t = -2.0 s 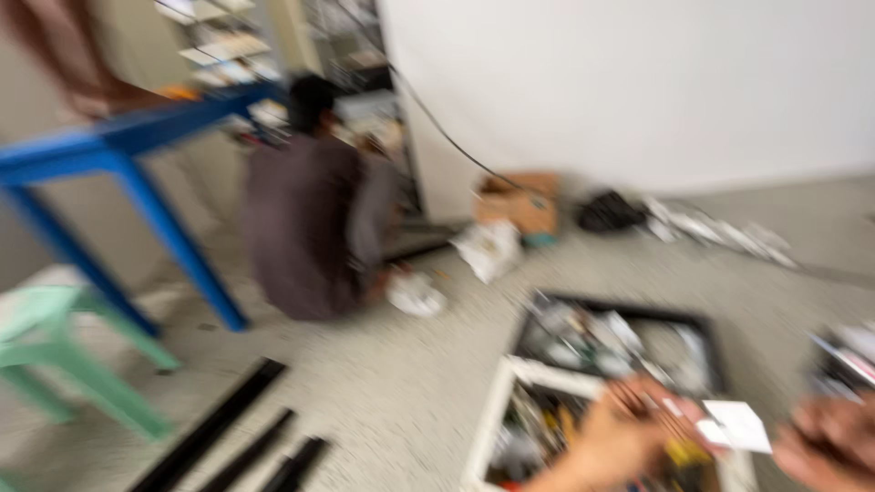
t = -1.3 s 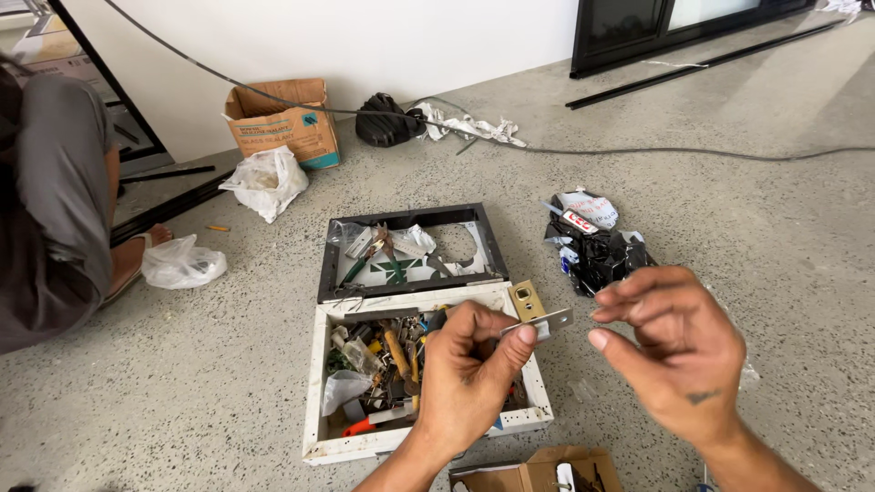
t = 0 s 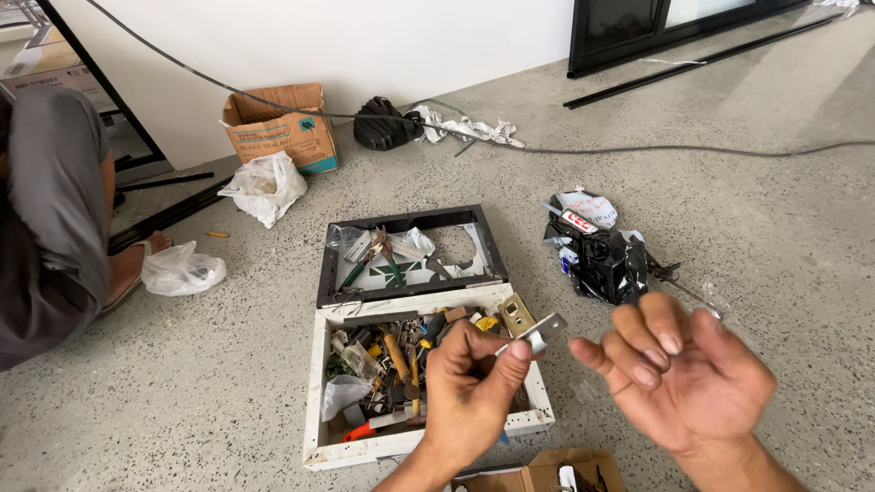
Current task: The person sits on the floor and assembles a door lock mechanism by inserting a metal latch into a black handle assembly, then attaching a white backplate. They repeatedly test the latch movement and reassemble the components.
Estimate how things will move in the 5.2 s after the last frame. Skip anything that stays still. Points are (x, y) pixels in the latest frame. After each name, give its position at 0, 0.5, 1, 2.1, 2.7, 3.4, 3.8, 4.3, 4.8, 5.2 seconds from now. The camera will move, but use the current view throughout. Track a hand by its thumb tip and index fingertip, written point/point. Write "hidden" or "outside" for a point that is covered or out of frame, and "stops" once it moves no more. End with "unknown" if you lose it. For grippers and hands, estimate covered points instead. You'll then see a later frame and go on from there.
brass door latch with steel faceplate: (525, 327) (525, 333) (525, 334) (558, 348) (536, 336) (526, 340) (532, 341) (522, 343) (520, 333) (525, 343)
left hand: (523, 346)/(507, 359) (531, 359)/(512, 370) (541, 363)/(516, 372) (568, 380)/(550, 374) (545, 365)/(528, 378) (543, 368)/(524, 375) (535, 368)/(518, 378) (539, 368)/(515, 379) (527, 361)/(515, 367) (539, 369)/(521, 376)
right hand: (706, 318)/(678, 344) (572, 364)/(605, 347) (597, 370)/(632, 334) (605, 354)/(646, 302) (596, 352)/(648, 313) (587, 366)/(628, 316) (584, 361)/(632, 312) (586, 371)/(617, 314) (615, 342)/(634, 284) (580, 346)/(621, 295)

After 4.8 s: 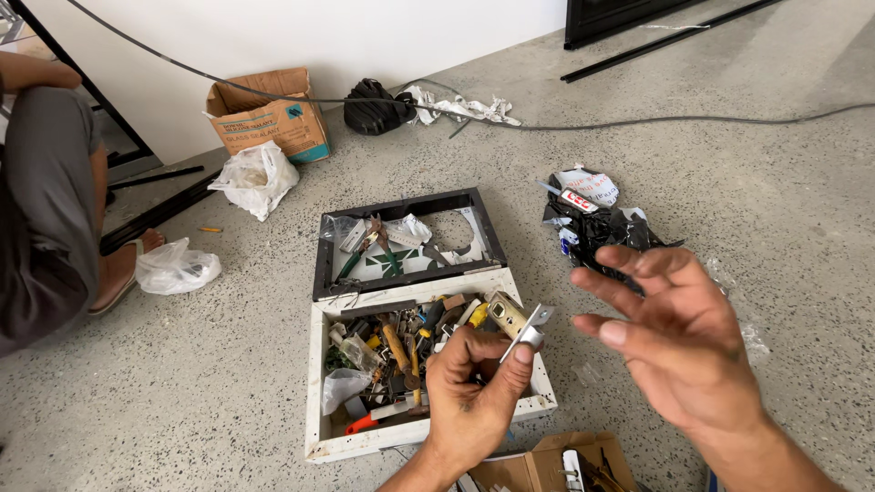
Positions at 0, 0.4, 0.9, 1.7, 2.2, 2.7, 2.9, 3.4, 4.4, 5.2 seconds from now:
brass door latch with steel faceplate: (517, 324) (521, 334) (529, 338) (533, 335) (528, 329) (538, 340) (540, 338) (547, 336) (580, 357) (596, 350)
metal strike plate: hidden hidden hidden hidden (500, 448) (514, 461) (520, 459) (518, 462) (500, 447) (535, 425)
blue protective film: hidden hidden hidden hidden (500, 448) (514, 461) (520, 459) (518, 462) (500, 447) (535, 425)
left hand: (525, 353)/(512, 359) (537, 361)/(518, 368) (548, 366)/(526, 375) (545, 364)/(524, 377) (524, 346)/(511, 357) (545, 366)/(528, 373) (547, 360)/(529, 371) (546, 360)/(531, 370) (533, 343)/(551, 354) (515, 344)/(537, 345)
right hand: (615, 331)/(634, 270) (579, 336)/(620, 282) (577, 339)/(621, 286) (588, 358)/(635, 305) (617, 330)/(640, 289) (573, 325)/(581, 316) (575, 323)/(584, 321) (579, 342)/(584, 333) (594, 375)/(574, 335) (603, 363)/(600, 338)

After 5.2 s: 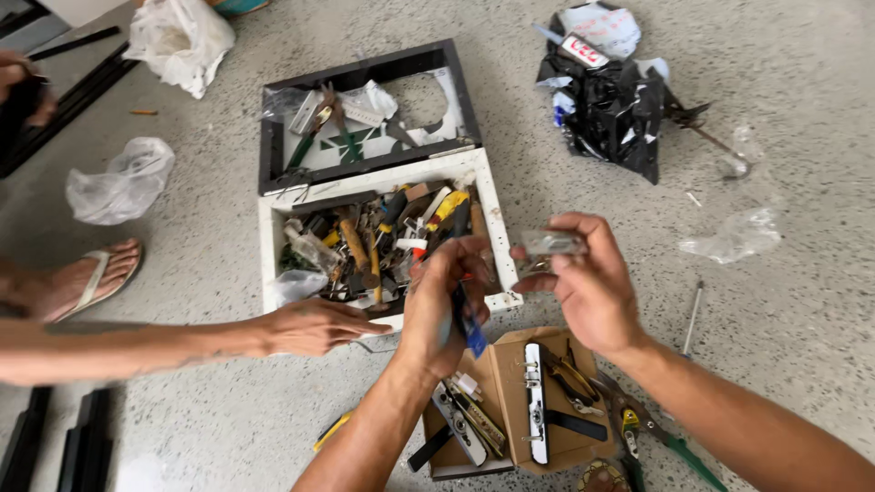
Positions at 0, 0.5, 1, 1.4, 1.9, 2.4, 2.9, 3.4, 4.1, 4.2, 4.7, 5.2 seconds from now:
brass door latch with steel faceplate: (550, 251) (577, 315) (610, 333) hidden hidden hidden hidden hidden hidden hidden hidden hidden
metal strike plate: (472, 332) (510, 291) (540, 306) (521, 273) (479, 229) (432, 212) (438, 210) (520, 265) (543, 296) (544, 297) (551, 299) (543, 286)
blue protective film: (472, 332) (509, 290) (540, 306) (521, 273) (481, 229) (434, 211) (441, 209) (521, 264) (543, 296) (544, 296) (551, 299) (539, 293)
green-handled tin snips: (643, 430) (643, 430) (643, 430) (628, 429) (716, 419) (399, 343) (25, 177) stops
left hand: (454, 248)/(483, 248) (484, 258)/(491, 239) (508, 309)/(514, 293) (501, 307)/(510, 275) (466, 242)/(472, 242) (421, 224)/(433, 221) (421, 229)/(437, 219) (501, 284)/(506, 263) (526, 322)/(531, 294) (526, 325)/(531, 296) (528, 333)/(533, 302) (516, 303)/(518, 280)
right hand: (555, 266)/(557, 238) (543, 303)/(538, 300) (573, 296)/(573, 308) (642, 447)/(653, 421) (740, 419)/(741, 405) (410, 311)/(414, 296) (391, 262)/(395, 244) (542, 254)/(539, 231) (563, 291)/(568, 280) (564, 293)/(566, 284) (567, 296)/(573, 293) (553, 293)/(562, 288)

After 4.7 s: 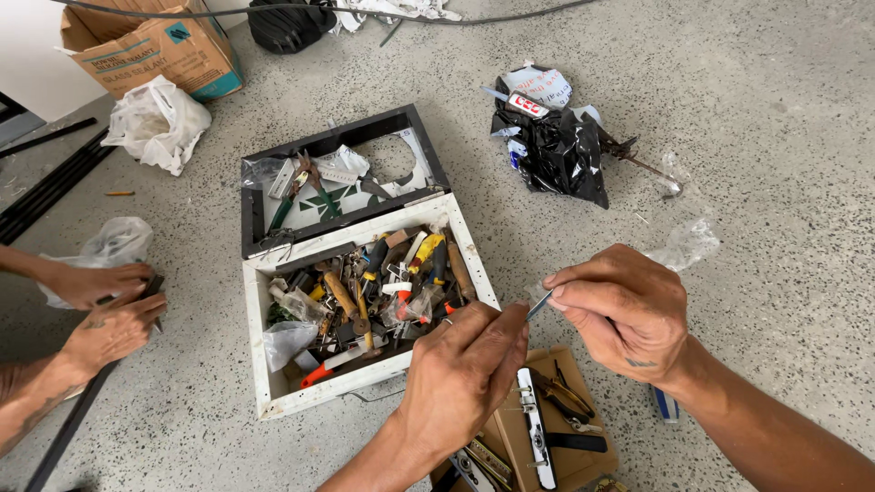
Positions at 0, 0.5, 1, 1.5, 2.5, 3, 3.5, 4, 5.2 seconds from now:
brass door latch with steel faceplate: hidden hidden (544, 326) (620, 258) (599, 294) (590, 299) (595, 308) (590, 307) (652, 403)
metal strike plate: (539, 303) (529, 296) (486, 254) (483, 257) (534, 300) (530, 312) (532, 315) (515, 310) (593, 368)
blue protective film: (539, 303) (528, 302) (511, 299) (584, 271) (512, 248) stops
left hand: (523, 338)/(523, 307) (508, 314)/(507, 293) (469, 270)/(480, 265) (463, 269)/(475, 259) (502, 305)/(515, 290) (508, 312)/(520, 301) (509, 310)/(521, 304) (542, 329)/(513, 300) (472, 347)/(472, 354)
right hand: (552, 299)/(557, 294) (539, 303)/(546, 297) (531, 336)/(536, 337) (594, 255)/(593, 253) (559, 291)/(560, 284) (548, 291)/(550, 288) (557, 300)/(549, 301) (547, 303)/(551, 305) (608, 361)/(602, 354)

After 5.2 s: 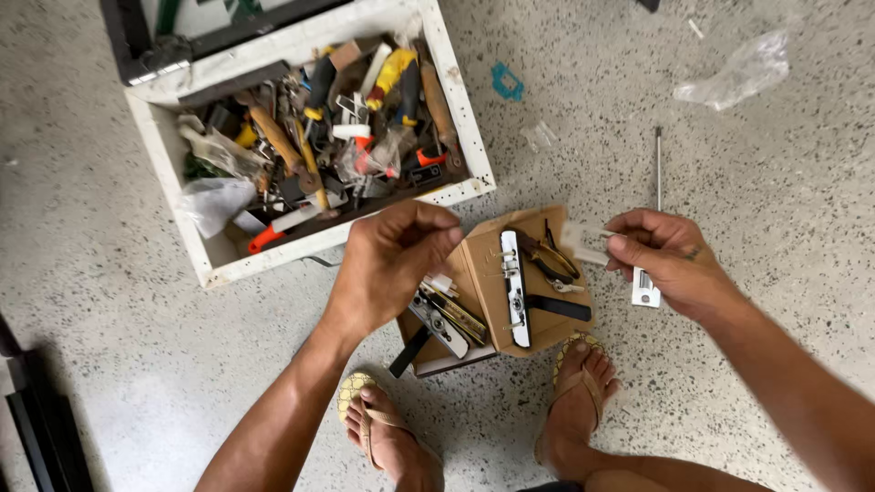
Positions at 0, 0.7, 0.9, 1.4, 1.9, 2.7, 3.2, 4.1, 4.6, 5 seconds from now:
brass door latch with steel faceplate: (647, 284) (595, 262) (603, 257) (616, 279) hidden hidden hidden (615, 248) (606, 251) (609, 241)
metal strike plate: (588, 243) (573, 217) (575, 222) (579, 230) hidden hidden hidden (577, 221) stops
black lever handle with backplate: (436, 325) (436, 325) (436, 325) (436, 325) (436, 325) (436, 325) (436, 325) (436, 325) (436, 325) (424, 307)
left hand: (448, 233)/(447, 238) (476, 285)/(482, 287) (543, 396)/(560, 397) (404, 351)/(413, 338) (389, 358)/(389, 340) (322, 365)/(313, 349) (357, 353)/(346, 340) (554, 345)/(571, 322) (405, 281)/(400, 281) (438, 341)/(408, 327)
right hand: (608, 237)/(601, 227) (571, 205)/(569, 204) (575, 209)/(573, 204) (579, 238)/(587, 223) (382, 321)/(375, 348) (336, 293)/(327, 332) (529, 230)/(542, 219) (620, 197)/(588, 204) (598, 224)/(584, 216) (577, 225)/(589, 192)

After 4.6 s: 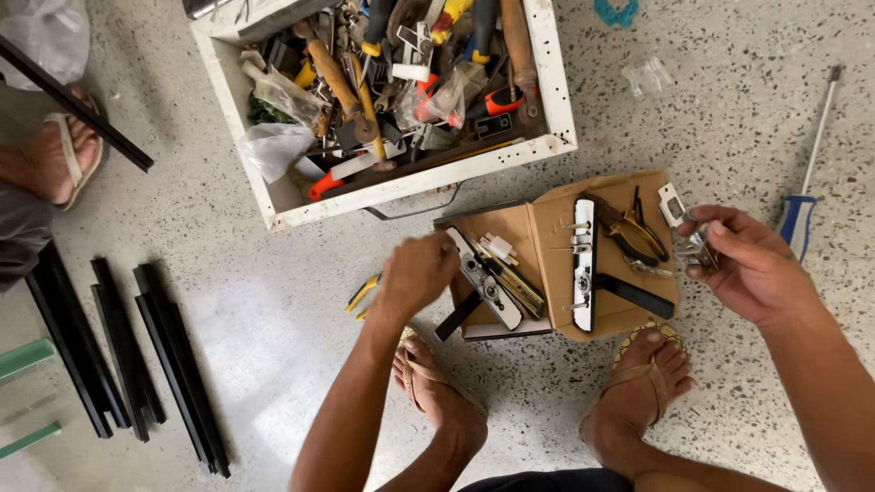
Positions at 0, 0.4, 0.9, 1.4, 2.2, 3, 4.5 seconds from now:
brass door latch with steel faceplate: (701, 245) (708, 236) (699, 233) (694, 236) (607, 303) (547, 309) (504, 251)
yellow and black utility knife: (515, 283) (515, 283) (515, 283) (515, 283) (515, 283) (515, 283) (488, 100)
left hand: (456, 247)/(452, 244) (486, 309)/(457, 289) (463, 321)/(454, 285) (460, 297)/(454, 282) (583, 333)/(591, 287) (471, 317)/(464, 299) (480, 272)/(478, 263)
right hand: (699, 211)/(682, 196) (668, 211)/(695, 168) (647, 245)/(670, 162) (657, 229)/(674, 191) (606, 321)/(598, 293) (553, 322)/(543, 295) (567, 191)/(566, 164)

